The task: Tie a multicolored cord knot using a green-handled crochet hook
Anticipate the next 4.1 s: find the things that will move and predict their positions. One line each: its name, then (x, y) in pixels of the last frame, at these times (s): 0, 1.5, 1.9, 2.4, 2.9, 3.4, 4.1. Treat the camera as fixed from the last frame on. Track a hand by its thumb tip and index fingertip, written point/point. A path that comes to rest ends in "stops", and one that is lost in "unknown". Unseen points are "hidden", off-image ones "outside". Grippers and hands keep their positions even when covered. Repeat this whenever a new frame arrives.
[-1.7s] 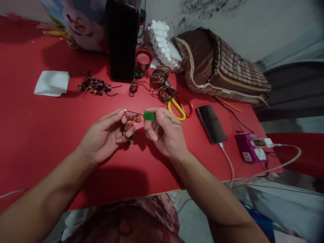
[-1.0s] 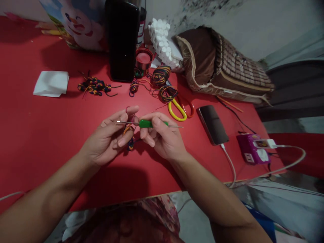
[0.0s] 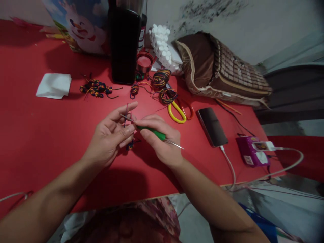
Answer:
green-handled crochet hook: (153, 132) (174, 127) (169, 134) (165, 136) (159, 141) (160, 139) (160, 134)
multicolored knotted cord piece: (131, 140) (145, 142) (142, 138) (134, 138) (132, 135) stops
right hand: (141, 130)/(134, 123) (164, 117)/(155, 113) (154, 123)/(148, 119) (147, 126)/(138, 123) (141, 131)/(136, 124) (143, 130)/(135, 126) (145, 130)/(142, 121)

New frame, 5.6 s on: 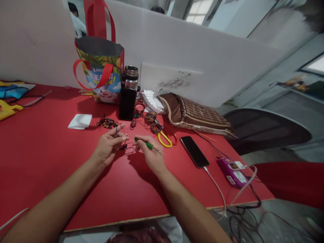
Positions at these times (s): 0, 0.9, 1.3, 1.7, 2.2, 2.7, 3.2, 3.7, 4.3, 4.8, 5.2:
green-handled crochet hook: (145, 144) (146, 146) (146, 144) (146, 145) (144, 152) (144, 153) (146, 151) (147, 148) (147, 145) stops
multicolored knotted cord piece: (125, 145) (123, 150) (126, 148) (126, 149) (127, 150) (132, 152) (125, 149) (125, 149) (128, 149) (129, 151) (130, 145)
left hand: (131, 136)/(127, 125) (128, 146)/(130, 133) (132, 140)/(130, 129) (131, 138)/(127, 128) (132, 140)/(128, 129) (134, 141)/(130, 130) (125, 142)/(126, 130) (126, 144)/(128, 133) (130, 139)/(129, 138) (127, 137)/(133, 130) (129, 137)/(133, 134)
right hand: (137, 139)/(135, 136) (142, 142)/(138, 143) (144, 139)/(139, 139) (141, 139)/(137, 138) (136, 147)/(133, 140) (136, 147)/(133, 141) (139, 146)/(134, 143) (142, 143)/(137, 142) (145, 139)/(141, 140) (145, 138)/(140, 139) (144, 139)/(140, 136)

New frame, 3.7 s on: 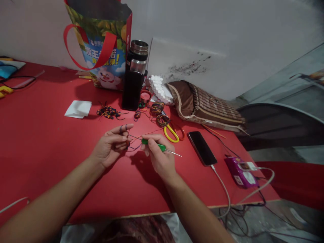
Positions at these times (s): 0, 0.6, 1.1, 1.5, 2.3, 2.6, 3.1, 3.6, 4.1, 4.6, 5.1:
multicolored knotted cord piece: (128, 144) (132, 145) (132, 146) (134, 140) (134, 142) (133, 142) (135, 144) (131, 146) (128, 143) (128, 143) (133, 147)
left hand: (130, 139)/(132, 126) (134, 134)/(133, 132) (131, 131)/(137, 122) (133, 130)/(137, 127) (136, 131)/(136, 123) (136, 134)/(135, 121) (142, 139)/(138, 122) (133, 137)/(134, 121) (124, 136)/(131, 122) (122, 137)/(132, 124) (138, 138)/(139, 122)
right hand: (148, 139)/(142, 137) (152, 134)/(146, 134) (152, 134)/(146, 134) (150, 135)/(145, 130) (149, 136)/(145, 131) (147, 137)/(142, 134) (143, 141)/(138, 138) (142, 143)/(137, 138) (145, 143)/(138, 140) (147, 143)/(141, 141) (150, 138)/(146, 136)

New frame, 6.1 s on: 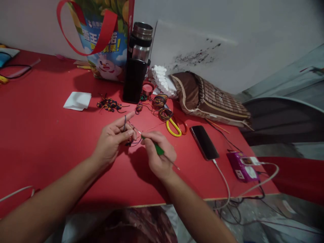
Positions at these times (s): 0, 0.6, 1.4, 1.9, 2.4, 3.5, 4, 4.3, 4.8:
green-handled crochet hook: (156, 148) (156, 143) (157, 139) (154, 147) (155, 145) (155, 146) (156, 145) (158, 142) (157, 134)
left hand: (138, 130)/(137, 113) (126, 131)/(136, 118) (139, 129)/(138, 111) (139, 130)/(136, 113) (125, 129)/(136, 117) (141, 132)/(139, 113) (126, 130)/(137, 116) (126, 131)/(138, 119) (144, 136)/(145, 120)
right hand: (144, 140)/(139, 136) (148, 138)/(143, 135) (150, 132)/(145, 130) (144, 140)/(138, 135) (146, 139)/(140, 136) (145, 137)/(140, 131) (146, 139)/(141, 136) (151, 137)/(145, 134) (154, 130)/(149, 125)

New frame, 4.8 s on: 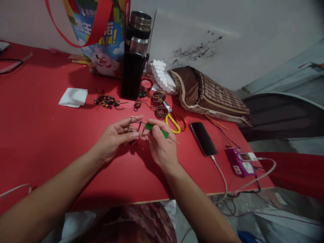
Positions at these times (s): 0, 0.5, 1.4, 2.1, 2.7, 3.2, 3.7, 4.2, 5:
green-handled crochet hook: (156, 130) (163, 124) (167, 120) (166, 123) (165, 126) stops
multicolored knotted cord piece: (134, 140) (140, 143) (143, 147) (142, 147) (139, 149) (135, 145) (144, 138) (143, 138) (138, 147)
left hand: (142, 133)/(143, 117) (144, 135)/(147, 134) (150, 144)/(145, 144) (150, 142)/(143, 143) (150, 143)/(143, 145) (145, 136)/(138, 139) (148, 140)/(142, 141) (147, 136)/(142, 136) (150, 140)/(145, 142)
right hand: (153, 126)/(148, 121) (165, 119)/(159, 115) (169, 115)/(163, 112) (166, 116)/(163, 114) (163, 119)/(160, 116) (163, 121)/(160, 118) (162, 120)/(158, 117) (161, 120)/(158, 117) (163, 118)/(160, 116)

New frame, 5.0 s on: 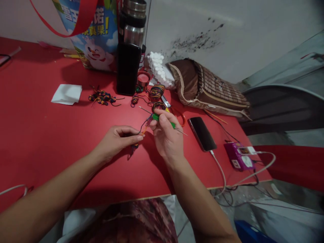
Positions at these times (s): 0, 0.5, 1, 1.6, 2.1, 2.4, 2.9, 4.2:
green-handled crochet hook: (163, 121) (160, 123) (155, 126) (150, 129) (150, 130) (148, 132) (155, 124) (161, 121)
multicolored knotted cord piece: (135, 144) (136, 144) (135, 146) (133, 140) (134, 138) (132, 135) (134, 140) (140, 132)
left hand: (147, 137)/(142, 139) (146, 135)/(141, 140) (144, 134)/(140, 138) (141, 127)/(137, 133) (136, 127)/(138, 133) (137, 130)/(138, 132) (142, 128)/(141, 133) (132, 120)/(131, 132)
right hand: (160, 114)/(157, 111) (156, 116)/(153, 113) (151, 121)/(147, 118) (143, 126)/(139, 121) (142, 127)/(139, 123) (142, 130)/(138, 127) (152, 119)/(149, 115) (158, 116)/(154, 113)

